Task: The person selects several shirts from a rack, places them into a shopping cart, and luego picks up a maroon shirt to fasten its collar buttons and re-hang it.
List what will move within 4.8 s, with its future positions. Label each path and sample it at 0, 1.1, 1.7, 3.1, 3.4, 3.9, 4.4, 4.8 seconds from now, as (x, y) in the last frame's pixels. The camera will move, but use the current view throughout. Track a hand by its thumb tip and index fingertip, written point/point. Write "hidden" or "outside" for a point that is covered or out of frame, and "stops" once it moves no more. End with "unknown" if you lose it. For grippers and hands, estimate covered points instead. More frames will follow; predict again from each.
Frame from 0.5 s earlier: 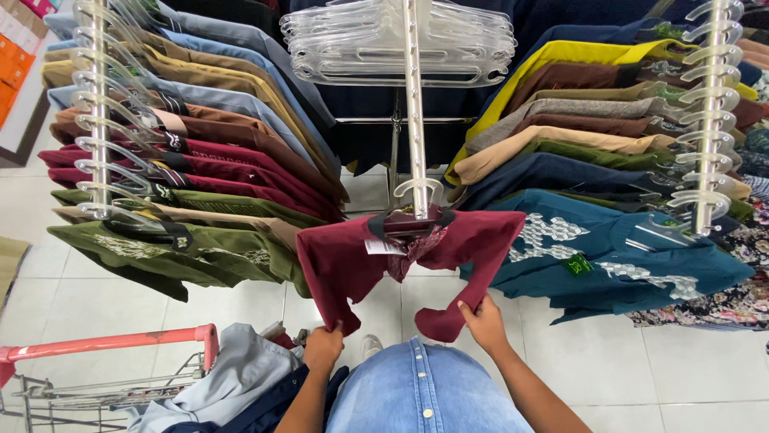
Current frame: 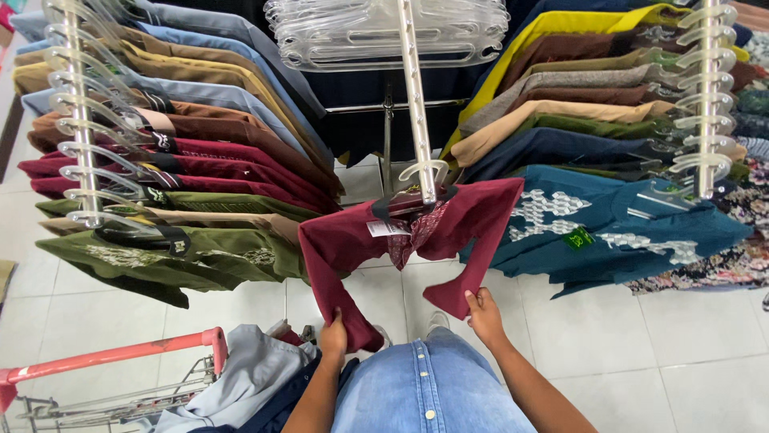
maroon shirt on a hanger: (411, 238) (413, 218) (405, 177) (420, 173) (420, 173) (420, 173) (406, 175) (404, 167)
clear plastic hanger: hidden hidden hidden (429, 24) (482, 16) outside (591, 220) (419, 218)
left hand: (338, 306)/(341, 320) (405, 152)/(412, 150) (393, 77)/(399, 71) outside outside (406, 49)/(417, 35) (327, 155)/(320, 122) (368, 201)/(371, 190)
right hand: (468, 291)/(475, 303) (444, 156)/(440, 143) (430, 87)/(422, 79) outside outside outside (588, 151)/(601, 132) (430, 174)/(436, 163)

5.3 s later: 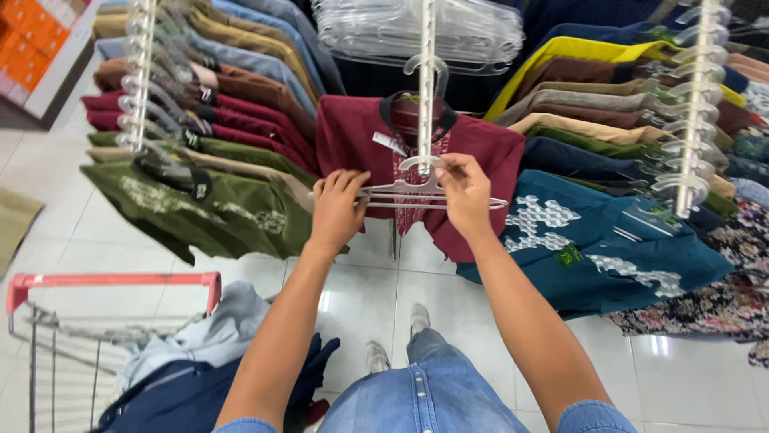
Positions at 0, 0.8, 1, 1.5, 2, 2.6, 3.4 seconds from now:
navy shirt with zigzag pattern: (198, 395) (198, 395) (198, 395) (198, 395) (181, 419) (194, 392) (403, 299)
left hand: (366, 200)/(369, 175) outside/(318, 428) outside outside outside (138, 414)/(113, 415) (316, 315)/(331, 303)
right hand: (437, 170)/(443, 157) (453, 353)/(447, 362) (419, 355)/(411, 367) outside (78, 419)/(85, 415) (159, 376)/(163, 386) (470, 267)/(467, 270)

